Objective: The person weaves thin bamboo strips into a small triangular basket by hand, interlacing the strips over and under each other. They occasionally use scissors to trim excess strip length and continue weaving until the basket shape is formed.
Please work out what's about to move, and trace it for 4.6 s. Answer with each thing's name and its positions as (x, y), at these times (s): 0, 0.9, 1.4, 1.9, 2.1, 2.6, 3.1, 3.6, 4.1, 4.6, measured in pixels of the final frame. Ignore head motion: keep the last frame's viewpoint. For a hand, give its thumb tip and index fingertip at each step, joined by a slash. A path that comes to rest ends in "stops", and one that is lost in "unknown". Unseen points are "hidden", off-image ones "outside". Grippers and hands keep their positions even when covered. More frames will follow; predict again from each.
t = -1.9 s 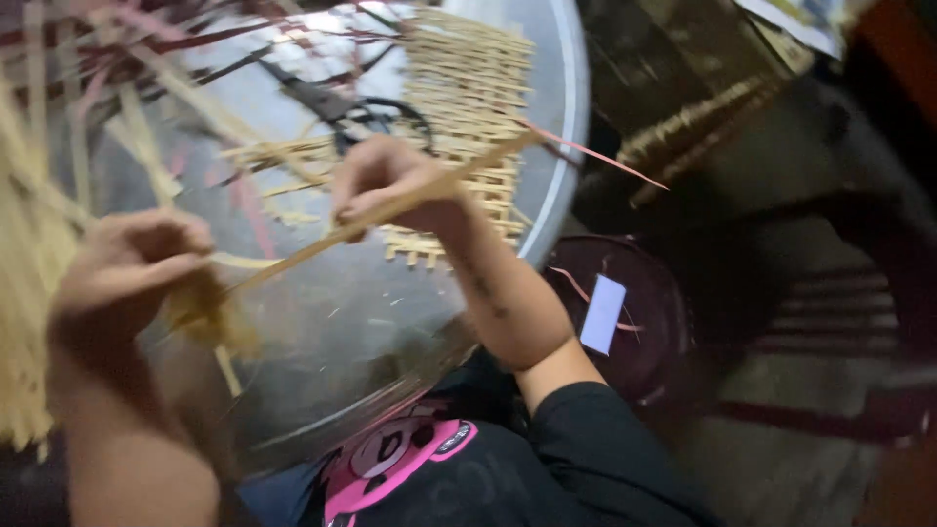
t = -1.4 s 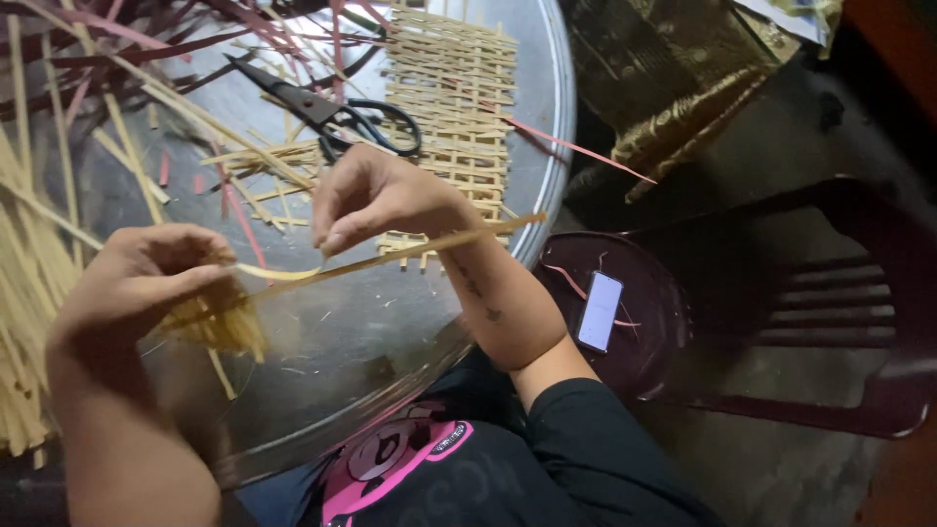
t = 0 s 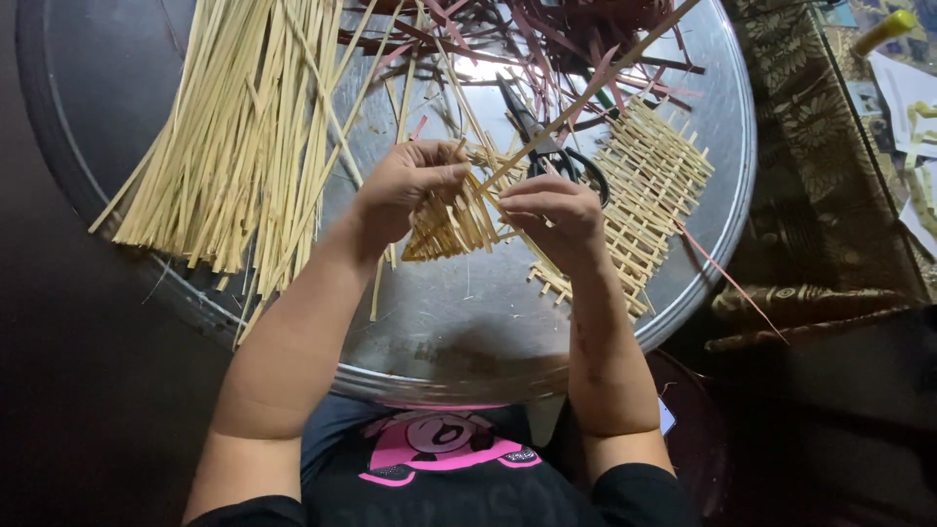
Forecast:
triangular woven bamboo basket: (451, 222) (464, 242) (465, 225) (475, 187) (479, 190) (479, 206) (479, 203) (473, 214) (461, 219) (459, 215)
left hand: (476, 166)/(468, 171) (494, 205)/(493, 191) (481, 183)/(485, 175) (471, 158)/(470, 153) (471, 159)/(474, 153) (481, 166)/(481, 154) (486, 171)/(485, 152) (483, 169)/(483, 149) (482, 161)/(482, 154) (459, 133)/(476, 149)
right hand: (503, 214)/(498, 206) (529, 196)/(529, 191) (525, 189)/(526, 171) (492, 176)/(495, 165) (498, 174)/(496, 173) (492, 190)/(491, 188) (491, 196)/(493, 193) (495, 203)/(496, 203) stops

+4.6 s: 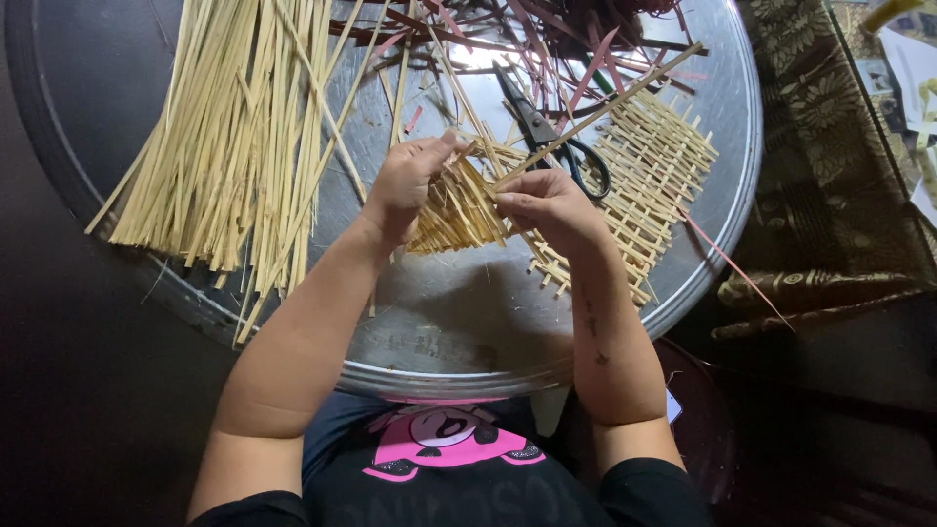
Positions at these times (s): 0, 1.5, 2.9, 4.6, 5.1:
triangular woven bamboo basket: (457, 212) (460, 192) (468, 197) (457, 177) (467, 180)
left hand: (453, 128)/(472, 144) (469, 146)/(463, 144) (502, 161)/(495, 167) (90, 362)/(80, 415) (481, 174)/(477, 169)
right hand: (498, 198)/(491, 196) (489, 194)/(490, 191) (495, 178)/(496, 182) (496, 166)/(500, 163) (506, 173)/(498, 172)

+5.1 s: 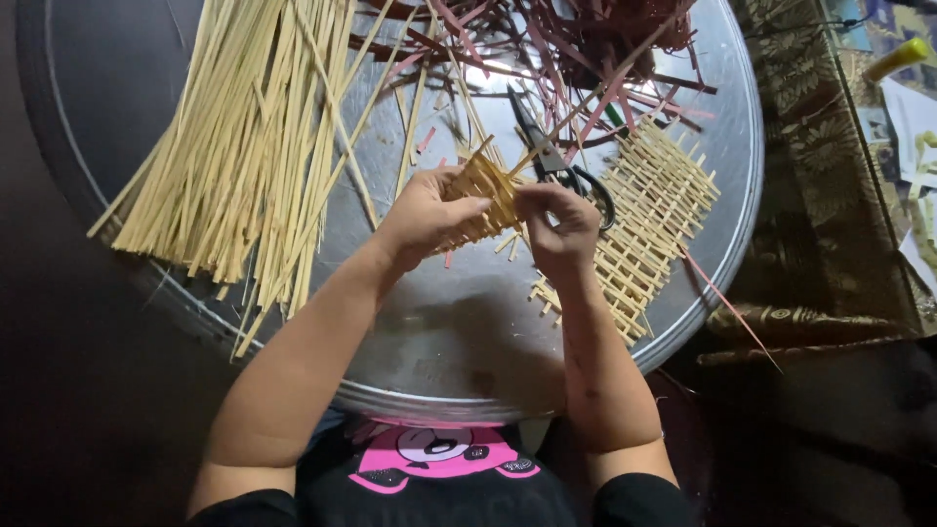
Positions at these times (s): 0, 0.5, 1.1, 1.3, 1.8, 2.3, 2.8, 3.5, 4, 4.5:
triangular woven bamboo basket: (483, 201) (478, 213) (485, 221) (485, 220) (482, 222) (488, 223) (478, 211) (466, 198) stops
left hand: (499, 196)/(495, 191) (496, 205)/(492, 202) (501, 216)/(501, 209) (502, 217)/(501, 208) (500, 223)/(501, 205) (507, 214)/(503, 200) (491, 181)/(488, 173) (469, 167)/(469, 150) (470, 168)/(469, 154) (481, 176)/(480, 162)
right hand: (522, 196)/(514, 195) (505, 211)/(504, 204) (509, 227)/(508, 220) (508, 225)/(505, 218) (510, 226)/(506, 220) (511, 227)/(513, 216) (507, 201)/(514, 188) (521, 195)/(521, 186) (512, 195)/(520, 193) (514, 201)/(524, 201)

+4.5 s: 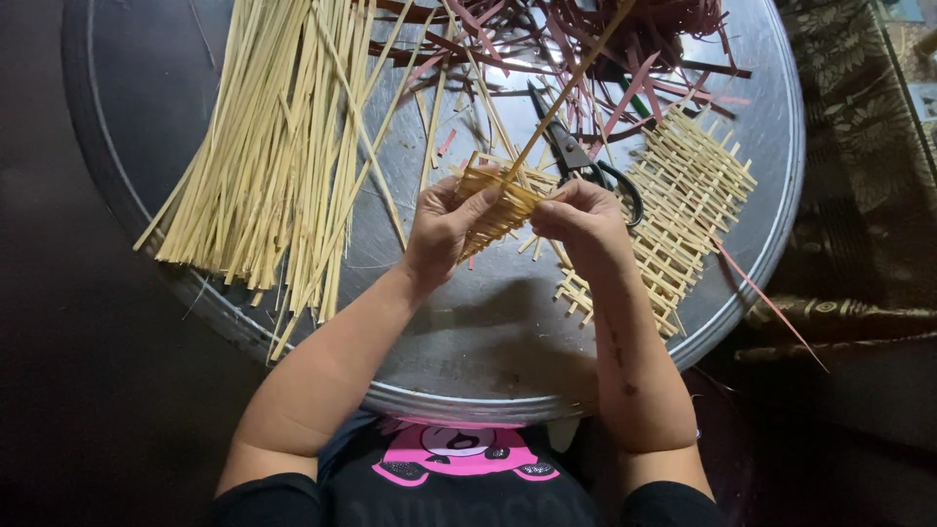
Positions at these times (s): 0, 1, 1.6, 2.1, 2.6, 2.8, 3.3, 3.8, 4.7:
triangular woven bamboo basket: (495, 205) (494, 205) (494, 206) (497, 209) (490, 228) (493, 229) (492, 225) stops
left hand: (503, 184)/(502, 170) (495, 171)/(498, 167) (487, 172)/(495, 166) (509, 193)/(511, 171) (508, 191)/(509, 181) (511, 194)/(513, 186) (510, 193)/(511, 185) (513, 193)/(516, 179) (519, 191)/(524, 184)
right hand: (537, 206)/(547, 204) (546, 194)/(543, 190) (540, 195)/(539, 191) (536, 195)/(533, 192) (573, 218)/(550, 215) (569, 232)/(556, 216) (551, 233)/(543, 201) (537, 203)/(535, 198) (533, 198)/(536, 202)

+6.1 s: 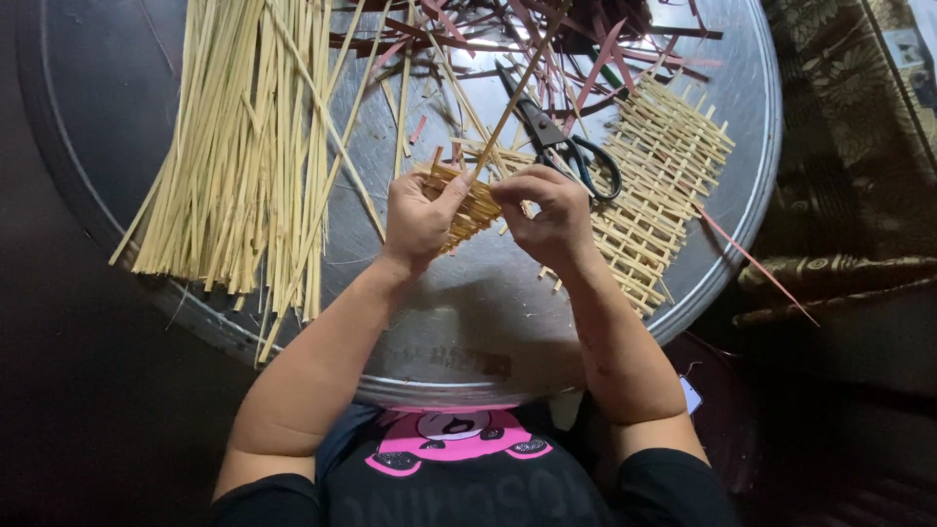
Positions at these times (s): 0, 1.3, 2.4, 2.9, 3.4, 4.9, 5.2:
triangular woven bamboo basket: (466, 205) (477, 215) (476, 214) (476, 214) (478, 218) (473, 211) (476, 222)
left hand: (484, 166)/(481, 179) (490, 198)/(484, 201) (482, 195)/(479, 196) (483, 198)/(480, 199) (488, 201)/(486, 203) (483, 191)/(482, 196) (495, 206)/(487, 206)
right hand: (498, 194)/(488, 192) (502, 220)/(494, 215) (505, 218)/(492, 210) (498, 217)/(491, 208) (505, 221)/(498, 211) (497, 221)/(489, 213) (501, 217)/(498, 201)

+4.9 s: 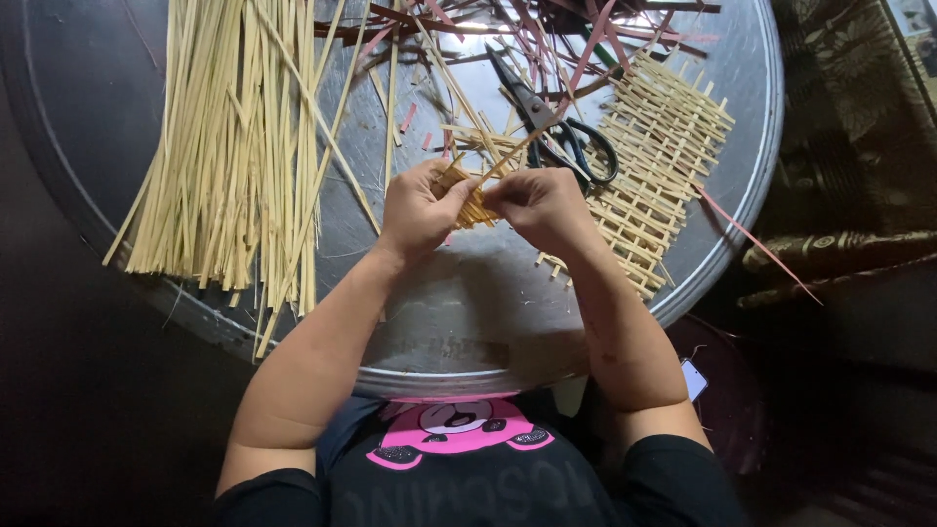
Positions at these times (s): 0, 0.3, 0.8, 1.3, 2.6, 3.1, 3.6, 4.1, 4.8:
triangular woven bamboo basket: (466, 199) (468, 210) (432, 179) (381, 148) (430, 189) (430, 182) (443, 196) (441, 188) (436, 185)
long thin bamboo strip: (461, 97) (461, 97) (461, 97) (462, 93) (699, 156) (754, 195) (632, 193) (589, 172) (613, 190)
left hand: (475, 178)/(474, 184) (487, 193)/(479, 194) (435, 131)/(428, 143) (356, 104)/(342, 120) (426, 134)/(429, 148) (410, 126)/(418, 140) (421, 141)/(432, 150) (418, 140)/(432, 133) (402, 124)/(417, 133)
right hand: (491, 208)/(482, 200) (494, 204)/(490, 188) (547, 133)/(548, 129) (502, 167)/(508, 152) (574, 135)/(573, 136) (631, 133)/(616, 125) (542, 145)/(540, 132) (536, 153)/(530, 134) (520, 158)/(515, 139)

